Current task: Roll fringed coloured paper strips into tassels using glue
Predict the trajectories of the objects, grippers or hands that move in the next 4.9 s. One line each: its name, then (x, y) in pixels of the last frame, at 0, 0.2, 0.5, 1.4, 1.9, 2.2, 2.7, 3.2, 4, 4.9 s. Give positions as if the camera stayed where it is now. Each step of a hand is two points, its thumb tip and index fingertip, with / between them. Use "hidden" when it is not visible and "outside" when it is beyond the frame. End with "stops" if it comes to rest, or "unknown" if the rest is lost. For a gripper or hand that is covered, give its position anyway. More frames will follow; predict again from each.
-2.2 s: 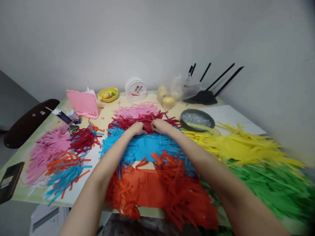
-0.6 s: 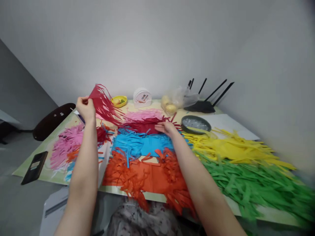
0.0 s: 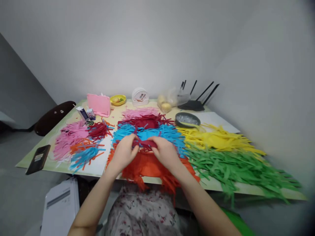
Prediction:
dark red fringed paper strip: (144, 144) (148, 141) (150, 140) (150, 139) (153, 142) (151, 139) stops
left hand: (136, 146)/(140, 143) (135, 144)/(140, 144) (132, 139)/(140, 131) (133, 146)/(142, 137) (143, 143)/(138, 146) (142, 139)/(138, 143) (135, 138)/(136, 142) (140, 138)/(136, 139) (138, 140)/(140, 142) (140, 141)/(142, 140)
right hand: (153, 147)/(145, 142) (162, 145)/(154, 141) (163, 138)/(160, 137) (176, 142)/(166, 148) (167, 146)/(156, 130) (160, 140)/(164, 143) (168, 141)/(167, 145) (162, 139)/(161, 138) (164, 139)/(161, 141) (160, 141)/(157, 139)

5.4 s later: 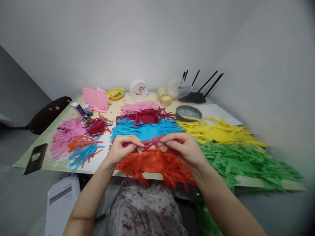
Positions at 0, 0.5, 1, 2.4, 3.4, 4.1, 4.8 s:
dark red fringed paper strip: (151, 143) (154, 152) (152, 160) (133, 145) (146, 156) (147, 159) (149, 158)
left hand: (138, 145)/(143, 148) (148, 150)/(149, 152) (145, 152)/(150, 150) (135, 126)/(134, 128) (143, 145)/(145, 146) (147, 148)/(148, 149) (146, 149)/(146, 148)
right hand: (163, 142)/(161, 143) (164, 159)/(153, 153) (150, 160)/(148, 158) (180, 110)/(182, 107) (145, 142)/(146, 142) (147, 146)/(148, 147) (149, 146)/(149, 147)

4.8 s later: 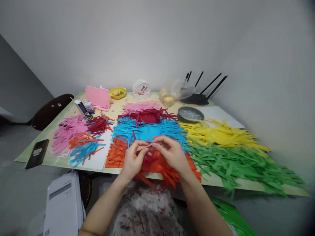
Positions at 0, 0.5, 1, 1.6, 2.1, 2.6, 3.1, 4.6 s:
dark red fringed paper strip: (150, 157) (149, 153) (58, 152) (78, 154) (83, 153) stops
pink fringed paper strip: hidden hidden hidden hidden (144, 104) (143, 105) (143, 105) (132, 74)
left hand: (148, 148)/(148, 146) (149, 147)/(148, 150) (64, 145)/(68, 143) (107, 135)/(105, 133) (143, 112)/(141, 110) (142, 113)/(141, 110) (142, 109)/(140, 109) (120, 69)/(121, 70)
right hand: (151, 145)/(151, 146) (154, 138)/(156, 144) (151, 145)/(151, 142) (160, 119)/(159, 120) (154, 106)/(154, 103) (146, 112)/(146, 109) (148, 110)/(148, 107) (142, 112)/(143, 109)

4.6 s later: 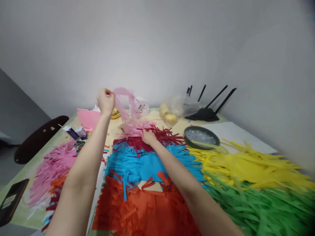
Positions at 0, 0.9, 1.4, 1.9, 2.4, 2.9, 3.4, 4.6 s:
pink fringed paper strip: (125, 98) (141, 195) outside outside outside outside outside outside
left hand: (111, 95)/(112, 95) (124, 195)/(132, 189) (124, 221)/(139, 219) outside/(141, 213) outside outside/(138, 229) outside outside
right hand: (141, 136)/(143, 132) (162, 200)/(155, 198) outside outside outside/(170, 235) outside outside outside

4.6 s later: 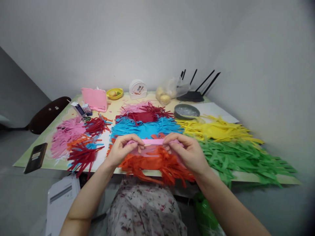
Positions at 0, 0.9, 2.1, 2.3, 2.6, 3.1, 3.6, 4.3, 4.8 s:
pink fringed paper strip: (153, 142) (153, 142) (158, 158) (153, 153) (155, 142) (143, 138) (146, 141) (148, 149) (147, 163)
left hand: (140, 143)/(142, 148) (142, 144)/(146, 144) (146, 155)/(154, 157) (148, 149)/(153, 149) (152, 142)/(157, 139) (136, 125)/(138, 129) (144, 129)/(146, 132) (147, 135)/(147, 137) (145, 145)/(148, 146)
right hand: (166, 143)/(164, 146) (163, 143)/(160, 143) (154, 155)/(155, 161) (153, 155)/(151, 156) (154, 142)/(151, 141) (179, 103)/(179, 104) (180, 111)/(182, 110) (153, 133)/(151, 134) (148, 143)/(146, 145)

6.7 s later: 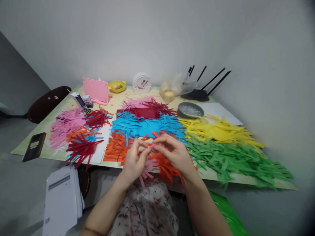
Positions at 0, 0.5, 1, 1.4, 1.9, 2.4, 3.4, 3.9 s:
pink fringed paper strip: (148, 164) (149, 161) (142, 154) (81, 119) (94, 112) stops
left hand: (150, 148)/(147, 149) (154, 148)/(151, 148) (142, 147)/(141, 150) (91, 111)/(94, 112) (121, 108)/(121, 109) (143, 107)/(142, 104) (141, 100)/(140, 101) unknown
right hand: (152, 146)/(152, 146) (152, 144)/(152, 148) (148, 140)/(148, 144) (147, 137)/(145, 138) (153, 108)/(152, 109) (144, 107)/(145, 104) (145, 105)/(145, 103) (143, 107)/(144, 104)

